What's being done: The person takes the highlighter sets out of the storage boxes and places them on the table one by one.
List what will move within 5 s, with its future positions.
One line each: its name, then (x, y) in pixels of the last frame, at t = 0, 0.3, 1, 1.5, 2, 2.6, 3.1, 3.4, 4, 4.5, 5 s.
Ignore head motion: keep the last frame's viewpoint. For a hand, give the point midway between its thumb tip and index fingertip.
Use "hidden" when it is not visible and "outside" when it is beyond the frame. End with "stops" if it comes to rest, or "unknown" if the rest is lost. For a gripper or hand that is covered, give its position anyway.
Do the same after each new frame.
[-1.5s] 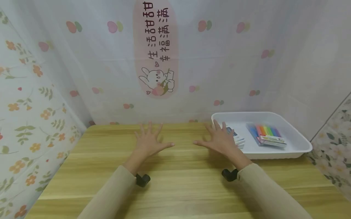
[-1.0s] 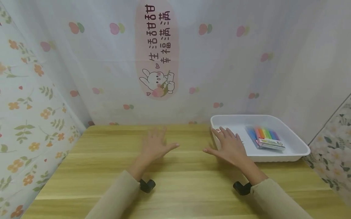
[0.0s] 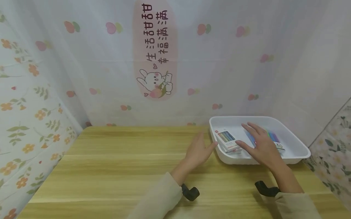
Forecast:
white plastic tray: (258, 139) (258, 139) (256, 139) (252, 140) (246, 142) (240, 141) (231, 140) (226, 141) (217, 140) (213, 140) (213, 140)
white box with multicolored pens and red logo: (227, 139) (227, 139) (227, 139) (224, 138) (219, 139) (213, 140) (205, 139) (199, 139) (191, 139) stops
clear pack of rainbow highlighters: (273, 139) (273, 139) (273, 139) (264, 138) (260, 140) (255, 140) (246, 140) (241, 140) (231, 140) (227, 139) (227, 140)
left hand: (212, 136) (218, 136) (217, 137) (214, 138) (208, 139) (202, 139) (193, 138) unknown
right hand: (242, 134) (251, 131) (274, 133) (287, 135) (287, 139) (282, 141) (272, 139) (266, 138) (256, 137) (253, 137) (252, 137)

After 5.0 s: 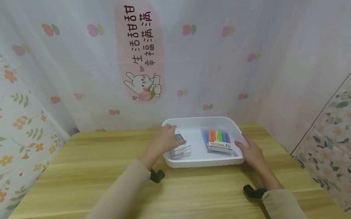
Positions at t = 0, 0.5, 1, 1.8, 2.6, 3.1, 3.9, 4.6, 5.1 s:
white box with multicolored pens and red logo: (179, 141) (178, 141) (179, 141) (182, 141) (179, 138) (176, 136) (166, 130) (148, 126) (147, 130)
left hand: (182, 135) (183, 140) (182, 145) (184, 139) (182, 133) (178, 130) (166, 122) (144, 118) (145, 122)

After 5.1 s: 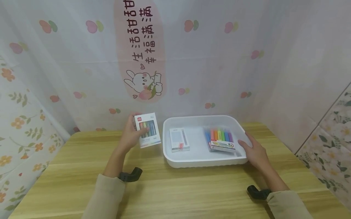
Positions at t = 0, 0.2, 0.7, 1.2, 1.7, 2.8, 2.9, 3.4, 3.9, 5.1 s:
white box with multicolored pens and red logo: (148, 130) (146, 132) (145, 137) (147, 142) (149, 144) (152, 148) (152, 148) (152, 150) (152, 150) (154, 152)
left hand: (146, 121) (144, 122) (144, 127) (146, 133) (149, 136) (151, 141) (152, 141) (153, 143) (153, 143) (163, 131)

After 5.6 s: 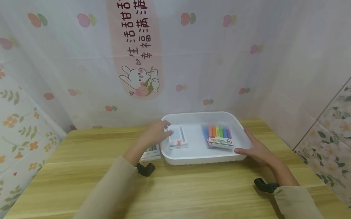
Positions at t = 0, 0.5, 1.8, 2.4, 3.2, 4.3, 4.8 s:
left hand: (173, 128) (178, 127) (182, 133) (181, 135) (182, 130) stops

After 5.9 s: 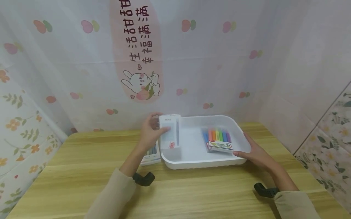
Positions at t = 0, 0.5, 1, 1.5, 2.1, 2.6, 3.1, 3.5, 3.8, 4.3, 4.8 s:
white box with red sticker: (171, 132) (156, 132) (140, 134) (136, 137) (130, 140) (127, 143) (127, 148) (130, 149) stops
left hand: (167, 121) (149, 121) (133, 124) (128, 125) (124, 129) (122, 132) (123, 138) (127, 140) (129, 140) stops
right hand: (241, 141) (240, 141) (240, 141) (244, 137) (251, 137) stops

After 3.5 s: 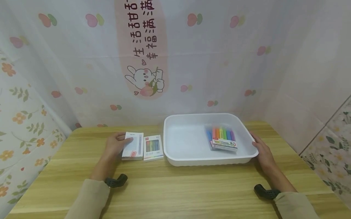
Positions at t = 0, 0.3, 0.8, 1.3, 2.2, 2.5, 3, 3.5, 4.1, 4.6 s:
left hand: (130, 136) (132, 136) (133, 137) (133, 138) (155, 122) (177, 117) (198, 119) (209, 120) (217, 126) (218, 130)

